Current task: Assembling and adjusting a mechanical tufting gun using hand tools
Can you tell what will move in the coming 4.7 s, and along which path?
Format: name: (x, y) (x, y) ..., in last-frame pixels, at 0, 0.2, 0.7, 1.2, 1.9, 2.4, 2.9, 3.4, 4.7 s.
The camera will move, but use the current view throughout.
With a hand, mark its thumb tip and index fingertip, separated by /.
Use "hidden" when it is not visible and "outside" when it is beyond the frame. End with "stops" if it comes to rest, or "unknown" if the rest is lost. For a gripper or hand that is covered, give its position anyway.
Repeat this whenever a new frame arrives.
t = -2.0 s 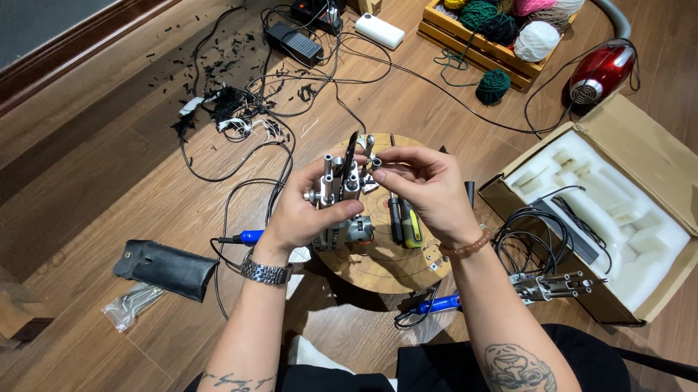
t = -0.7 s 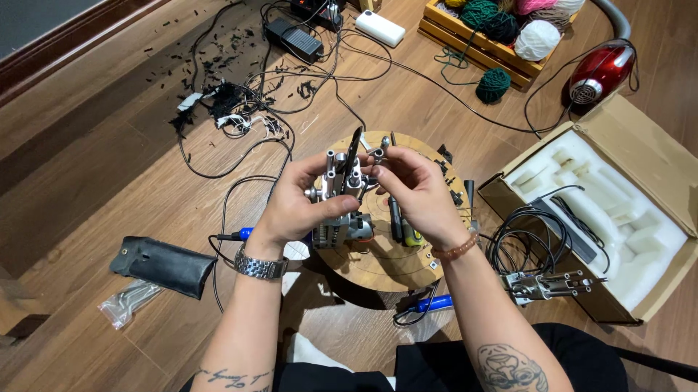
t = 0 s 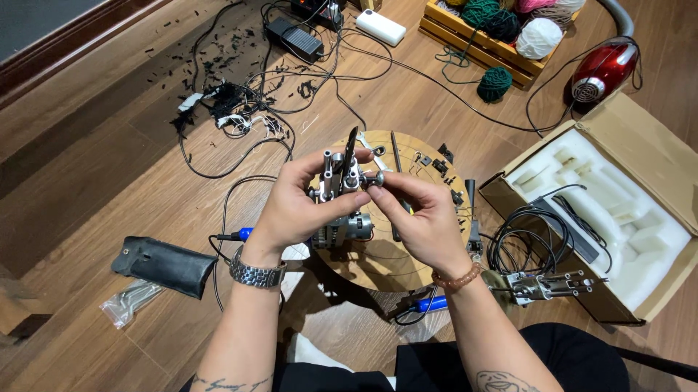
small metal nut: hidden hidden hidden hidden hidden hidden hidden (433, 225) (374, 179)
left hand: (370, 201)/(366, 153) (370, 201)/(366, 153) (369, 200)/(367, 154) (368, 202)/(367, 152) (368, 188)/(364, 168) (372, 185)/(366, 170) (370, 184)/(366, 169) (371, 184)/(364, 171) (367, 189)/(364, 171)
right hand: (374, 189)/(366, 174) (372, 190)/(360, 174) (371, 191)/(371, 175) (370, 188)/(370, 173) (369, 188)/(373, 173) (377, 188)/(367, 171) (377, 183)/(372, 169) (431, 229)/(430, 224) (380, 188)/(377, 168)

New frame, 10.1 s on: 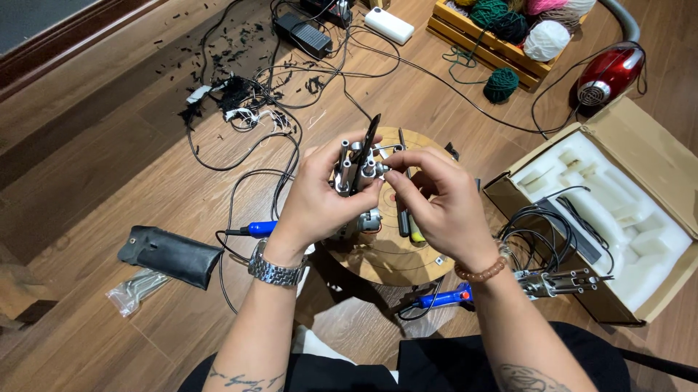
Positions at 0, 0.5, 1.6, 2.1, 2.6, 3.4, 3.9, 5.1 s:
tufting gun with blue handle: (351, 196) (348, 204) (339, 209) (342, 202) (345, 199) (342, 203) (345, 205) (251, 154)
left hand: (385, 190)/(386, 141) (373, 189)/(371, 152) (245, 191)/(237, 169) (294, 254)/(284, 215) (318, 255)/(294, 240) (298, 225)/(286, 248) (327, 266)/(306, 267) (263, 217)/(267, 266)
right hand: (391, 173)/(385, 160) (399, 168)/(389, 165) (438, 165)/(456, 203) (377, 248)/(383, 214) (335, 251)/(361, 216) (346, 258)/(367, 240) (336, 263)/(359, 237) (341, 268)/(352, 244)

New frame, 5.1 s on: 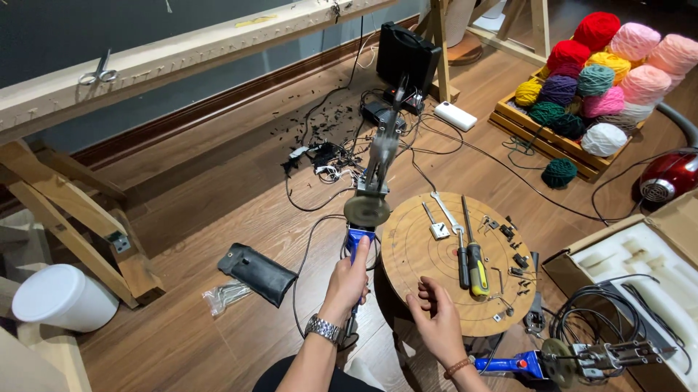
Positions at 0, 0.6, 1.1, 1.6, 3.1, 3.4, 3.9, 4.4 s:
tufting gun with blue handle: (373, 187) (350, 185) (345, 182) (339, 180) (333, 180) stops
left hand: (366, 235)/(363, 274) (350, 232)/(351, 265) (348, 231)/(349, 269) (344, 232)/(345, 267) (339, 230)/(343, 266) stops

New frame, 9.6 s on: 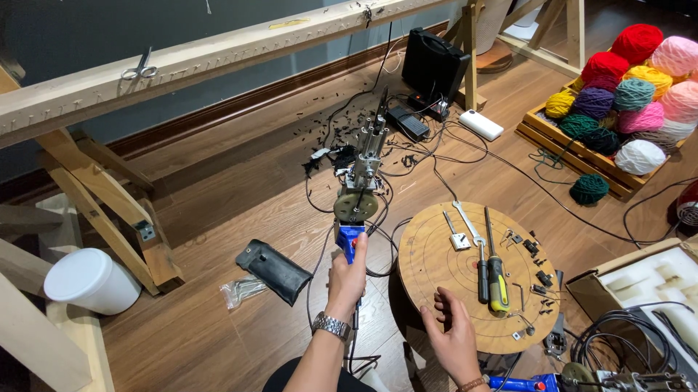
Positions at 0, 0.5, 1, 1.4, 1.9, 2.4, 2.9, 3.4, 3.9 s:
tufting gun with blue handle: (361, 185) (363, 186) (360, 191) (360, 196) (371, 224) (388, 266) (378, 262) (401, 238) (391, 235)
left hand: (362, 234)/(361, 265) (352, 239)/(343, 251) (344, 239)/(329, 243) (342, 239)/(326, 243) (342, 235)/(331, 224) (369, 229)/(365, 219) (370, 230)/(373, 221) (350, 262)/(361, 249) (405, 312)/(400, 301)
right hand: (424, 310)/(436, 289) (416, 214)/(421, 201) (418, 205)/(419, 200) (423, 208)/(424, 203) (445, 224)/(437, 220) (466, 253)/(453, 265) (461, 245)/(475, 277) (472, 229)/(460, 228) (403, 354)/(416, 272)

